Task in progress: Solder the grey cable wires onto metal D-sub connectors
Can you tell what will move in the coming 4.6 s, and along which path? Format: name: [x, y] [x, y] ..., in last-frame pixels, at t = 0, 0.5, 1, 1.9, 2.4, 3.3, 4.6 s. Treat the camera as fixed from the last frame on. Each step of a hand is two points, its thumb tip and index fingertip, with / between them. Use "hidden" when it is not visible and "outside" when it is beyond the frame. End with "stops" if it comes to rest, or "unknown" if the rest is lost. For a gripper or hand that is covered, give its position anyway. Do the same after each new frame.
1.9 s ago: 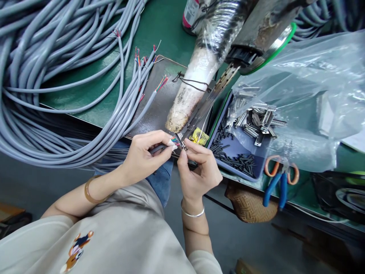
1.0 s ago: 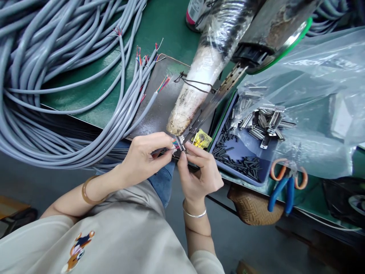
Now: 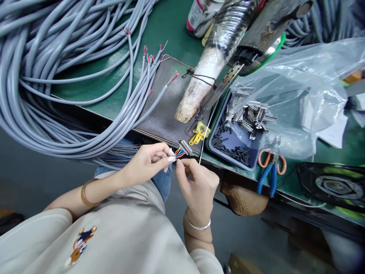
grey cable with metal D-sub connector: [184, 148] [197, 186] [183, 152] [186, 144] [190, 153] [186, 149] [186, 136]
thin silver solder wire: [204, 143] [226, 112] hidden hidden hidden hidden [205, 129]
left hand: [182, 162]/[174, 161] [185, 187]/[179, 188] [179, 158]/[168, 160] [181, 153]/[173, 157] [181, 154]/[175, 157] [178, 158]/[180, 163] [178, 140]/[176, 145]
right hand: [178, 164]/[178, 170] [225, 143]/[230, 142] [233, 150]/[237, 151] [192, 160]/[190, 162] [198, 160]/[203, 149] [188, 153]/[184, 145] [188, 147]/[190, 150]

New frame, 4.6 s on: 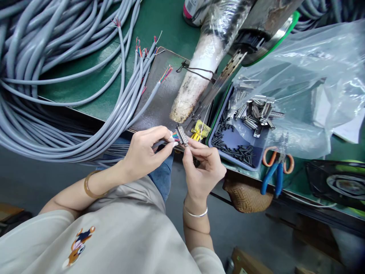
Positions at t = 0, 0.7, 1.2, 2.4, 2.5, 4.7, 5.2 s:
grey cable with metal D-sub connector: [181, 136] [186, 129] [184, 130] [186, 129] [186, 128] hidden hidden
thin silver solder wire: [202, 128] hidden hidden hidden hidden [227, 159] [220, 157]
left hand: [173, 141]/[171, 146] [178, 130]/[177, 138] [176, 136]/[176, 142] [177, 132]/[177, 137] [177, 132]/[177, 137] [150, 192]/[164, 179] [163, 92]/[163, 88]
right hand: [184, 148]/[187, 152] [185, 137]/[186, 140] [185, 140]/[187, 144] [185, 137]/[188, 138] [186, 138]/[189, 141] [235, 206]/[225, 182] [241, 212]/[225, 178]

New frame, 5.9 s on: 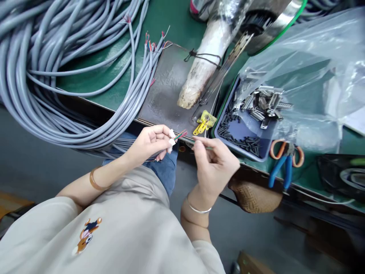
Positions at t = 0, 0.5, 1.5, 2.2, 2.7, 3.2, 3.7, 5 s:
grey cable with metal D-sub connector: hidden hidden [182, 147] [181, 141] [182, 140] [182, 138] [183, 140] [183, 146]
grey cable with stripped coloured wires: [173, 140] [162, 150] [161, 147] [163, 145] [162, 147] [163, 151] [167, 154] [162, 149]
thin silver solder wire: [206, 127] [208, 129] [210, 134] [216, 107] [211, 117] [210, 131] [209, 132] [202, 135]
left hand: [179, 144]/[173, 139] [164, 156]/[162, 151] [174, 156]/[169, 160] [178, 152]/[178, 152] [171, 147]/[177, 150] [173, 148]/[176, 152] [175, 150]/[175, 154] [170, 152]/[173, 156]
right hand: [197, 141]/[192, 139] [205, 140]/[197, 140] [190, 148]/[189, 142] [185, 144]/[180, 140] [191, 148]/[188, 137] [183, 147]/[182, 150] [182, 147]/[182, 150] [187, 157]/[186, 156]

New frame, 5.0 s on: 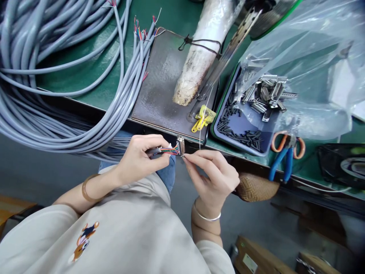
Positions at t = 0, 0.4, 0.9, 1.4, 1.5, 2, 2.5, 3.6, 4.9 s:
grey cable with metal D-sub connector: [180, 146] [178, 147] [179, 140] [185, 126] [186, 124] [190, 116] [190, 115] [186, 149] [183, 139]
grey cable with stripped coloured wires: [158, 151] [158, 152] [158, 139] [164, 129] [165, 127] [167, 115] [166, 117] [169, 160] [158, 146]
thin silver solder wire: [201, 133] [199, 133] [208, 133] [204, 126] [206, 126] [221, 93] [220, 94] [216, 124] [207, 122]
left hand: [167, 153]/[170, 158] [171, 155]/[168, 160] [174, 146]/[166, 149] [179, 130]/[175, 137] [181, 128]/[176, 135] [185, 115]/[183, 122] [183, 117]/[181, 124] [173, 154]/[178, 158] [177, 152]/[174, 146]
right hand: [185, 157]/[184, 157] [180, 158]/[177, 158] [210, 155]/[224, 143] [194, 149]/[195, 142] [197, 144]/[200, 142] [192, 127]/[194, 131] [192, 130]/[194, 136] [189, 149]/[190, 143] [189, 146]/[188, 138]

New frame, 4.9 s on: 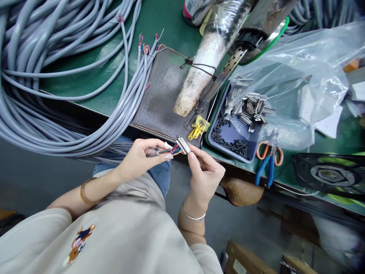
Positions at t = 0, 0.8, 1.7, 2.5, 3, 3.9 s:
grey cable with stripped coloured wires: [159, 151] [178, 142] [176, 138] [173, 143] [170, 144] [171, 146]
thin silver solder wire: [204, 131] hidden [216, 102] hidden hidden hidden
left hand: [176, 158]/[173, 152] [184, 150]/[182, 144] [186, 141]/[178, 141] [182, 144]/[174, 144] [176, 143]/[172, 153] [178, 145]/[171, 154]
right hand: [187, 152]/[186, 145] [193, 144]/[189, 143] [181, 146]/[177, 147] [181, 145]/[178, 146] [182, 143]/[179, 144] [178, 145]/[177, 147]

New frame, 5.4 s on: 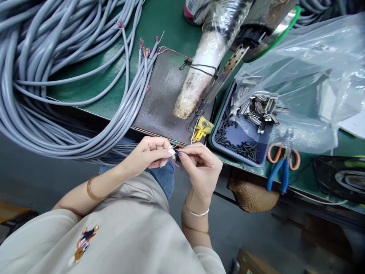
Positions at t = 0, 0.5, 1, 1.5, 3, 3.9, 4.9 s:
grey cable with stripped coloured wires: [172, 152] [171, 155] [170, 157] [170, 159] [171, 146] [171, 147] [185, 230]
thin silver solder wire: hidden [194, 133] [193, 136] [193, 137] [197, 133] [197, 131] [229, 139]
left hand: [182, 154]/[168, 159] [175, 154]/[170, 160] [175, 157]/[168, 161] [176, 160]/[169, 164] [180, 151]/[176, 153] [185, 149]/[172, 152] [173, 216]/[179, 240]
right hand: [178, 151]/[176, 152] [178, 154]/[174, 152] [176, 157]/[173, 157] [175, 159]/[173, 158] [193, 149]/[187, 151] [186, 150]/[183, 145] [219, 169]/[223, 165]

